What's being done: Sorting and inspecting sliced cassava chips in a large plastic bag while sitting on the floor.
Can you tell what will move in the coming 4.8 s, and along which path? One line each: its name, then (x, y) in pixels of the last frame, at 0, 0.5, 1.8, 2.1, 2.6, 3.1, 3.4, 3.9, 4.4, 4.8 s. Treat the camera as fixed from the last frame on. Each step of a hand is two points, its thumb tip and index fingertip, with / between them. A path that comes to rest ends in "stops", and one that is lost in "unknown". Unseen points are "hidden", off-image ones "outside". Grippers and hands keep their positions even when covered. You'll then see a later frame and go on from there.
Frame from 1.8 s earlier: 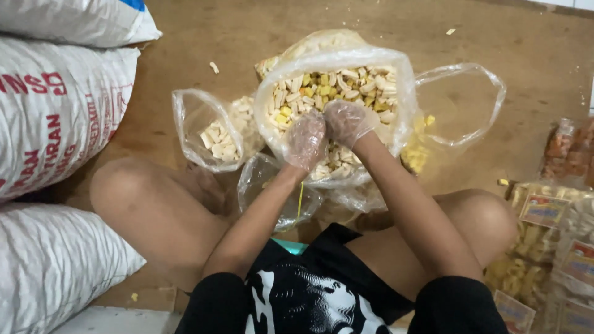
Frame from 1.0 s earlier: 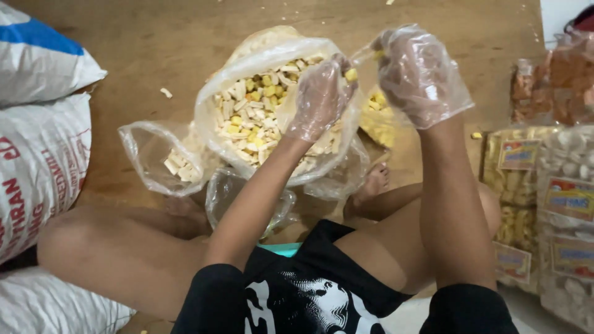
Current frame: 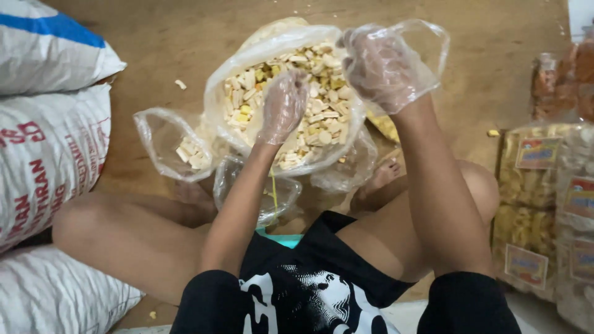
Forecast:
left hand: (304, 89)/(305, 76) (259, 116)/(258, 105) (279, 91)/(277, 88) (346, 65)/(341, 46) (408, 52)/(415, 26) (342, 61)/(344, 54) (286, 77)/(289, 73) (267, 93)/(265, 93) (259, 68)/(262, 79) (267, 74)/(269, 80)
right hand: (362, 50)/(354, 41) (262, 67)/(263, 70) (302, 100)/(308, 93) (345, 72)/(345, 59) (465, 27)/(473, 4) (399, 46)/(402, 34) (333, 62)/(337, 60) (288, 81)/(296, 83) (276, 76)/(281, 73) (296, 77)/(298, 72)

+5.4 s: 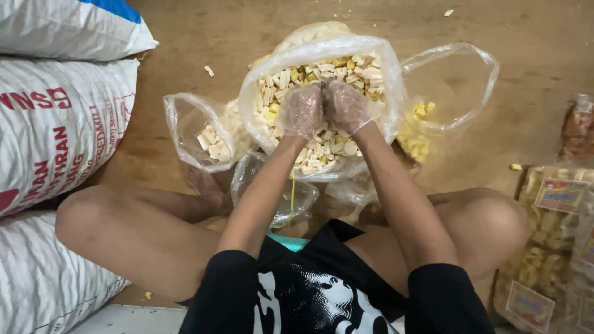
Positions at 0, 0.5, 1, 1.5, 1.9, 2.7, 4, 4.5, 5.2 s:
left hand: (320, 101)/(321, 103) (390, 79)/(393, 65) (466, 102)/(477, 77) (394, 111)/(400, 94) (311, 130)/(310, 124) (302, 124)/(306, 119) (312, 114)/(312, 110) (318, 127)/(314, 125) (296, 121)/(292, 127)
right hand: (393, 111)/(391, 105) (434, 83)/(434, 73) (530, 111)/(526, 100) (444, 116)/(438, 111) (374, 116)/(368, 116) (337, 115)/(338, 110) (344, 122)/(349, 127) (331, 129)/(337, 129) (292, 125)/(303, 126)

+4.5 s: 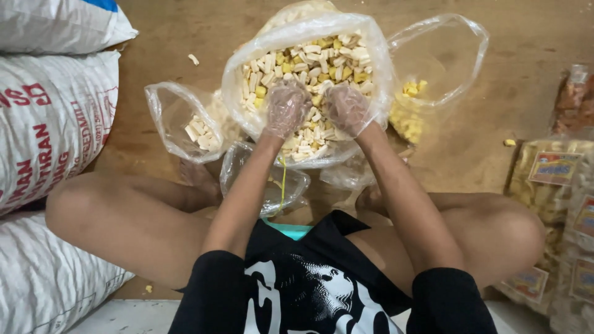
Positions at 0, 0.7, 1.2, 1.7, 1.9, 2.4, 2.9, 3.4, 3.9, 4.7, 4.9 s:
left hand: (309, 103)/(304, 102) (285, 97)/(281, 104) (239, 131)/(237, 126) (235, 165)/(232, 163) (235, 166)/(233, 165) (234, 164)/(233, 162) (261, 107)/(260, 107) (275, 102)/(279, 111) (269, 85)/(262, 82) (285, 89)/(286, 90) (291, 85)/(291, 96)
right hand: (323, 106)/(329, 105) (281, 102)/(293, 103) (232, 117)/(242, 116) (220, 146)/(228, 146) (219, 150)/(228, 150) (228, 153)/(236, 152) (272, 105)/(277, 105) (313, 110)/(312, 120) (302, 111)/(305, 114) (332, 99)/(327, 97) (364, 85)/(356, 81)

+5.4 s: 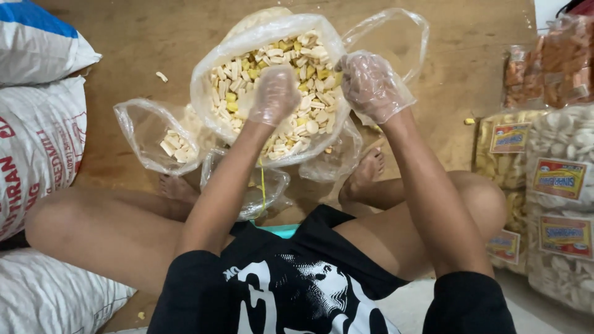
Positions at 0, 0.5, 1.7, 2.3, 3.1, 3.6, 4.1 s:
left hand: (286, 84)/(288, 82) (384, 55)/(389, 50) (282, 71)/(283, 68) (242, 100)/(244, 104) (272, 99)/(271, 102) (244, 94)/(246, 93) (154, 114)/(156, 116)
right hand: (349, 78)/(342, 68) (403, 55)/(396, 50) (333, 64)/(332, 69) (285, 97)/(288, 98) (278, 91)/(284, 92) (238, 84)/(241, 82) (177, 126)/(169, 120)

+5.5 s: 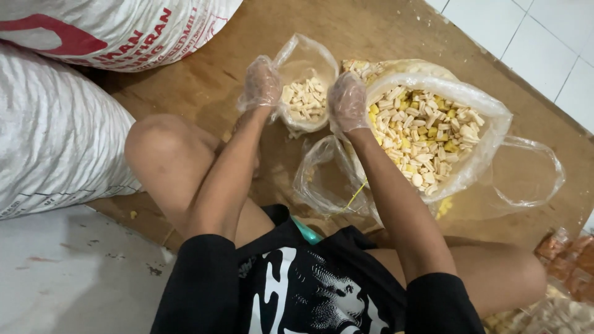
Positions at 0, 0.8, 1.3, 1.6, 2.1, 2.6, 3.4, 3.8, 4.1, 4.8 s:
small clear plastic bag of white chips: (304, 90) (306, 94) (312, 99) (309, 96) (311, 83) (323, 98) (329, 97) stops
left hand: (270, 70)/(272, 71) (301, 83)/(289, 62) (271, 81)/(286, 67) (282, 56)/(283, 60) (281, 69)/(280, 71) (304, 74)/(303, 76) (349, 56)/(333, 43) (406, 135)/(408, 115) (404, 134)/(403, 138) (408, 127)/(410, 126)
right hand: (337, 84)/(338, 90) (334, 43)/(327, 52) (325, 52)/(328, 45) (330, 106)/(337, 101) (342, 66)/(340, 73) (356, 63)/(356, 70) (413, 84)/(418, 79) (425, 146)/(426, 147) (412, 150)/(409, 152) (411, 146)/(413, 157)

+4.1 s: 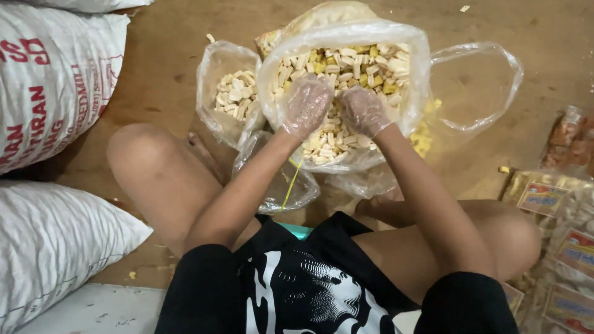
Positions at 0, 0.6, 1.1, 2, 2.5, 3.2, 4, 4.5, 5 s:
left hand: (324, 95)/(325, 100) (323, 86)/(327, 84) (325, 88)/(327, 90) (399, 82)/(399, 71) (504, 85)/(501, 77) (511, 95)/(541, 79) (358, 89)/(356, 87) (304, 84)/(306, 85) (324, 98)/(326, 99)
right hand: (344, 105)/(344, 107) (340, 102)/(348, 112) (330, 107)/(338, 105) (453, 63)/(456, 49) (549, 70)/(551, 63) (546, 98)/(556, 85) (429, 87)/(427, 94) (352, 105)/(360, 102) (351, 98)/(357, 103)

